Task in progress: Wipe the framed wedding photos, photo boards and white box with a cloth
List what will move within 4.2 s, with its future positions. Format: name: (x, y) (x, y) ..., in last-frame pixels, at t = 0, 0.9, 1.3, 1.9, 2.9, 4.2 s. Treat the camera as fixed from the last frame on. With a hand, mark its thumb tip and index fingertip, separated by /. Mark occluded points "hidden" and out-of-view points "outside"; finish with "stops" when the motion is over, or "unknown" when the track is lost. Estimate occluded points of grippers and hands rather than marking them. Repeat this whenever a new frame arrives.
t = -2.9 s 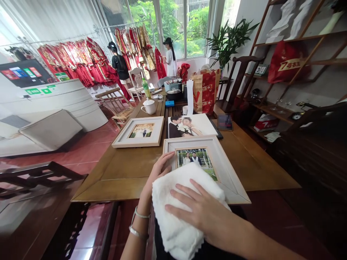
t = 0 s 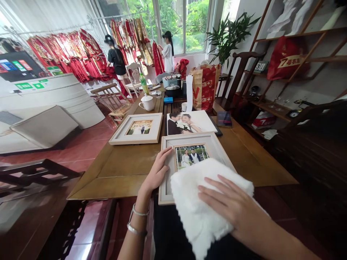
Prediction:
white cloth: (209, 201) (174, 141) (206, 139) (230, 189) (218, 197) (204, 136)
right hand: (219, 214)/(193, 203) (182, 146)/(165, 144) (213, 144)/(196, 141) (247, 200)/(216, 191) (239, 207)/(204, 191) (212, 147)/(195, 138)

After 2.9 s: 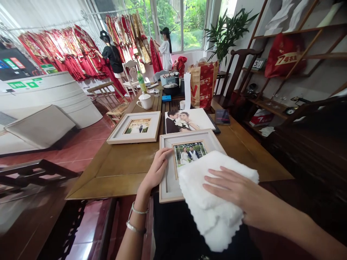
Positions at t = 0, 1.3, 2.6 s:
white cloth: (216, 194) (202, 134) (203, 175)
right hand: (236, 203)/(202, 188) (210, 145)/(193, 136) (222, 185)/(194, 173)

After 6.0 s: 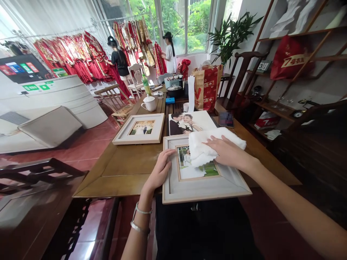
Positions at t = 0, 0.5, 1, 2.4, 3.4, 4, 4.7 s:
white cloth: (213, 145) (198, 206) (213, 196) (193, 137) (223, 153) (202, 175) (217, 149)
right hand: (220, 155)/(203, 143) (214, 224)/(183, 201) (236, 210)/(203, 194) (193, 143)/(183, 140) (236, 167)/(209, 154) (220, 188)/(188, 176) (221, 161)/(202, 150)

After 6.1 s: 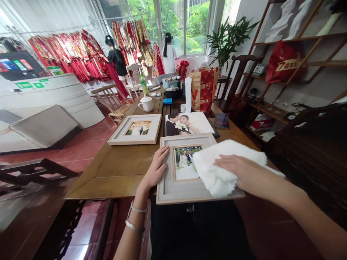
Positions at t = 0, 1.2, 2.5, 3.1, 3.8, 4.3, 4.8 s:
white cloth: (227, 165) (214, 141) (216, 181) (197, 189) (246, 195) (214, 140) (224, 182)
right hand: (241, 177)/(213, 167) (218, 151)/(205, 138) (229, 192)/(207, 186) (205, 199)/(188, 196) (258, 217)/(216, 199) (213, 147)/(199, 139) (229, 187)/(204, 183)

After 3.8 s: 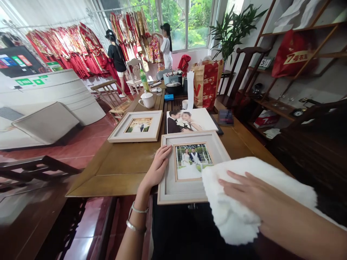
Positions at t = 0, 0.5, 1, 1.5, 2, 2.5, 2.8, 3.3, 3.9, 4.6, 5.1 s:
white cloth: (252, 196) (217, 137) (229, 182) (207, 136) (204, 136) (201, 135) (211, 161) (209, 162) (208, 159) (180, 131) (191, 169)
right hand: (265, 220)/(220, 199) (216, 145)/(202, 136) (234, 188)/(207, 184) (213, 147)/(195, 134) unknown

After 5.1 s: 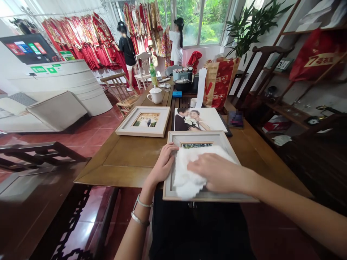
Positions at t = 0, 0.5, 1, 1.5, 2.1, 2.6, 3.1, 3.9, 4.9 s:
white cloth: (200, 168) (199, 156) (205, 205) (212, 206) (208, 146) (223, 204) (224, 135) (234, 177) (229, 196)
right hand: (208, 178)/(197, 178) (203, 165)/(190, 164) (221, 216)/(198, 220) (232, 225)/(191, 208) (214, 161)/(192, 148) (237, 215)/(201, 206) (232, 144)/(218, 134) (252, 181)/(235, 176) (250, 216)/(218, 200)

